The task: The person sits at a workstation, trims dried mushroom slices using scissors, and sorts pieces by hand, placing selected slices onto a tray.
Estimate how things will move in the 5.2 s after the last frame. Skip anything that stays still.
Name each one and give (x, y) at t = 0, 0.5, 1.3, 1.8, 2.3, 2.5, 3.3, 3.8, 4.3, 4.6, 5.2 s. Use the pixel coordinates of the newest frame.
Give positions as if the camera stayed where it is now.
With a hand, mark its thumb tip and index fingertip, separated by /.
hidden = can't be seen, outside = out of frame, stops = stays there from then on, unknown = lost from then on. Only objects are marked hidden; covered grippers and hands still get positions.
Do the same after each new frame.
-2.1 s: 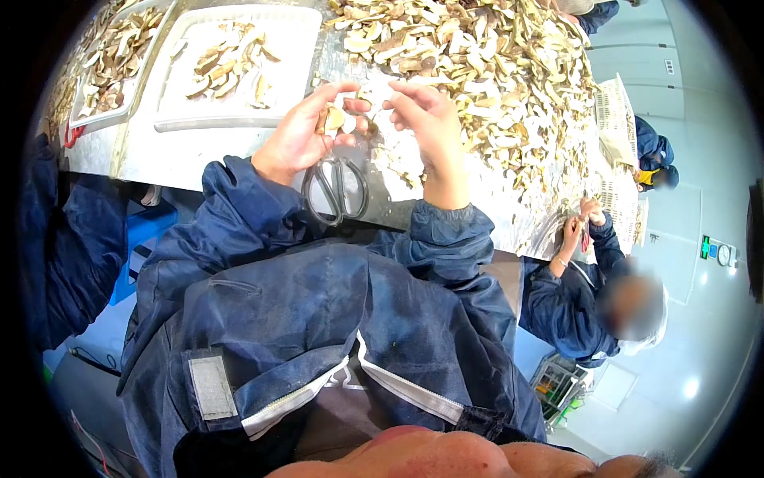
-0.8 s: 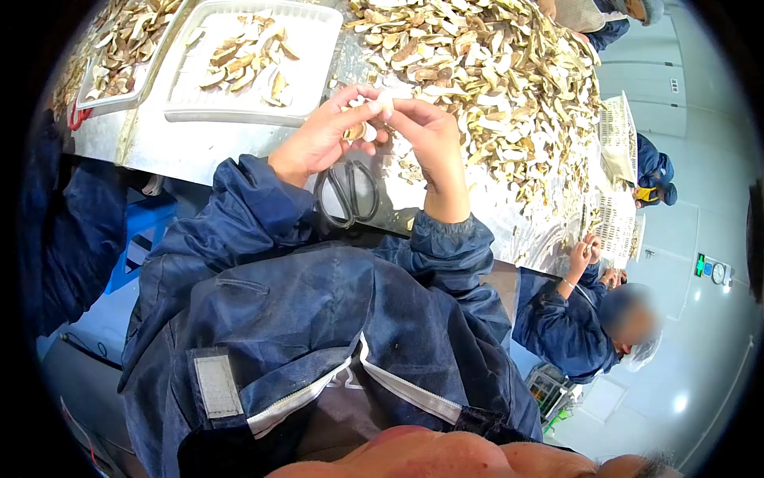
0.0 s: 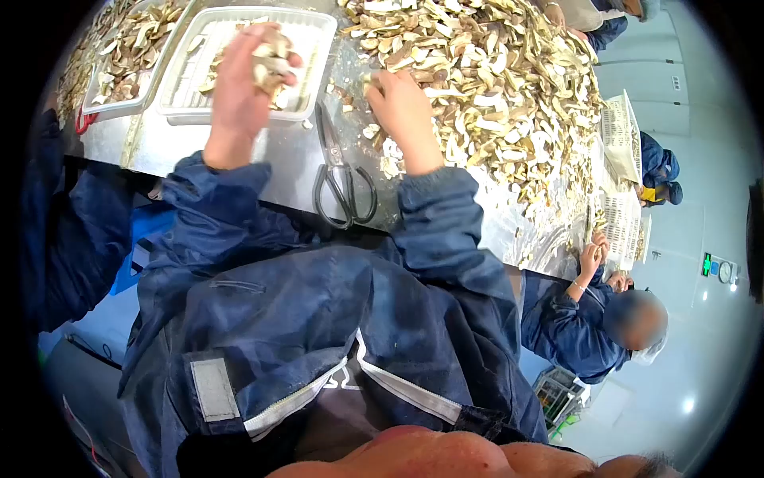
handful of dried mushroom slices: hidden hidden (351, 66) (328, 63) (330, 65) (334, 67) (340, 66) (326, 71) (336, 90) (335, 93) (302, 54)
left hand: (258, 32)/(281, 27) (333, 25)/(329, 12) (339, 41)/(356, 46) (329, 38)/(345, 41) (330, 42)/(347, 41) (332, 43)/(353, 47) (327, 32)/(363, 41) (328, 41)/(351, 41) (351, 54)/(378, 65) (357, 67)/(367, 69) (284, 26)/(314, 22)
right hand: (373, 89)/(377, 80) (379, 84)/(384, 76) (387, 63)/(388, 74) (382, 74)/(385, 77) (377, 94)/(385, 90) (400, 74)/(405, 75) (388, 62)/(385, 71) (366, 131)/(374, 118) (389, 100)/(400, 89) (390, 97)/(398, 83) (360, 47)/(370, 47)

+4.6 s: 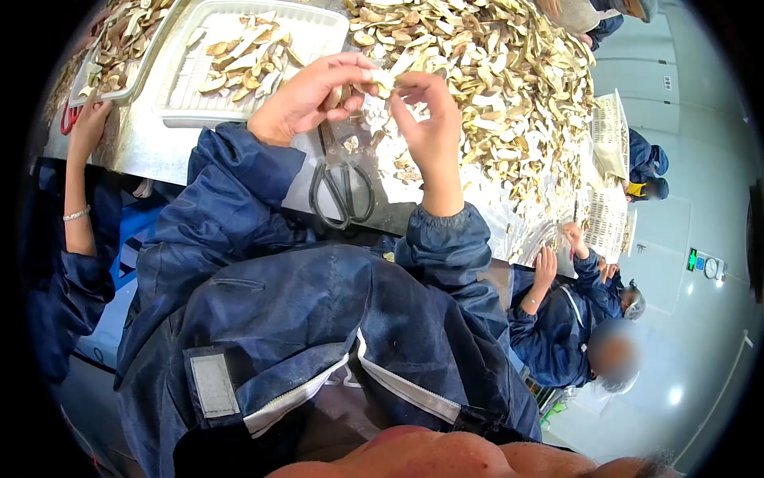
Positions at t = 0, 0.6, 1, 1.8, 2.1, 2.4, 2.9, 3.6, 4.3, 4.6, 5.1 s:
black-handled scissors: (337, 171) (337, 171) (337, 171) (337, 171) (337, 171) (337, 171) (337, 171) (331, 170) (371, 191) (378, 192) (397, 197)
handful of dried mushroom slices: (343, 92) (308, 51) (320, 53) (325, 60) (339, 68) (355, 73) (350, 107) (307, 114) (328, 118) (331, 121) (320, 116)
left hand: (366, 68)/(375, 70) (291, 20)/(322, 18) (301, 21)/(341, 26) (312, 24)/(354, 35) (347, 43)/(359, 46) (370, 67)/(372, 61) (365, 94)/(368, 88) (331, 125)/(319, 113) (343, 132)/(332, 118) (347, 135)/(339, 118) (339, 126)/(325, 114)
right hand: (397, 99)/(406, 85) (364, 44)/(374, 43) (377, 27)/(375, 31) (396, 80)/(412, 90) (393, 82)/(391, 91) (378, 86)/(392, 88) (372, 134)/(383, 115) (346, 204)/(351, 167) (369, 213)/(373, 183) (375, 213)/(380, 185) (390, 210)/(390, 189)

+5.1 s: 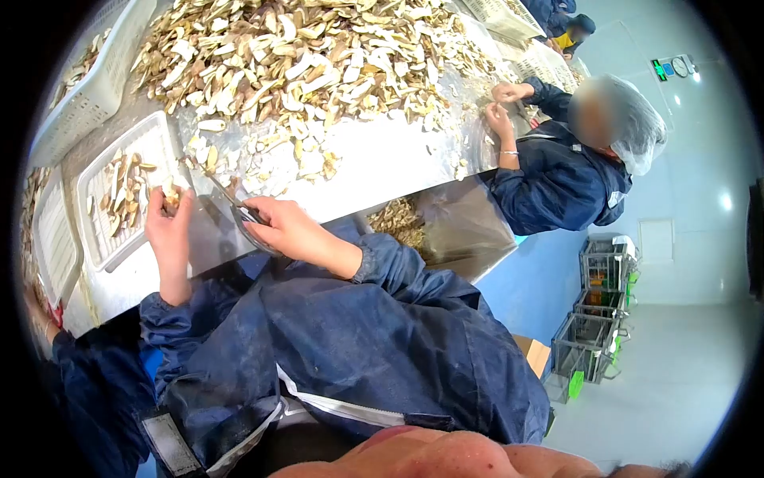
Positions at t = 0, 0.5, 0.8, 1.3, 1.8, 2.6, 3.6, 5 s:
black-handled scissors: (241, 210) (212, 224) (210, 220) (210, 220) (210, 220) (250, 207) (236, 231) (208, 212)
handful of dried mushroom slices: (171, 197) (111, 188) hidden hidden hidden hidden hidden hidden
small dried mushroom slice: hidden hidden hidden (208, 132) (216, 174) (188, 197) (204, 208) hidden
left hand: (186, 193)/(175, 192) (115, 182)/(99, 174) (113, 189)/(101, 182) (134, 198)/(130, 187) (206, 183)/(209, 175) (183, 202)/(187, 200) (194, 202)/(201, 205) (212, 230)/(209, 213)
right hand: (250, 224)/(245, 207) (234, 230)/(235, 208) (226, 195)/(235, 188) (219, 133)/(229, 130) (223, 171)/(230, 169) (256, 231)/(255, 192) (246, 246)/(251, 231) (214, 187)/(208, 169)

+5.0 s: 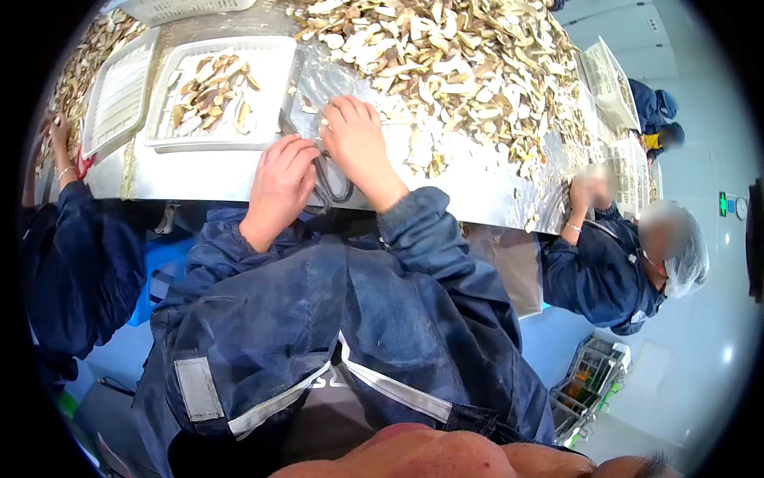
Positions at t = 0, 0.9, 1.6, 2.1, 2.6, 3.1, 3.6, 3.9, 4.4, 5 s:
small white mushroom piece: hidden hidden hidden hidden (462, 138) (419, 157) (413, 167) (407, 170) stops
left hand: (309, 169)/(315, 152) (362, 172)/(367, 154) (391, 151)/(400, 119) (414, 165)/(420, 156) (411, 164)/(420, 153) (415, 164)/(416, 163) (408, 172)/(403, 178) (407, 176)/(407, 179) (405, 179)/(395, 179) (404, 180)/(393, 180)
right hand: (326, 130)/(328, 110) (397, 145)/(407, 129) (436, 172)/(456, 154) (463, 137)/(472, 126) (461, 139)/(465, 135) (426, 158)/(422, 155) (416, 167)/(412, 171) stops

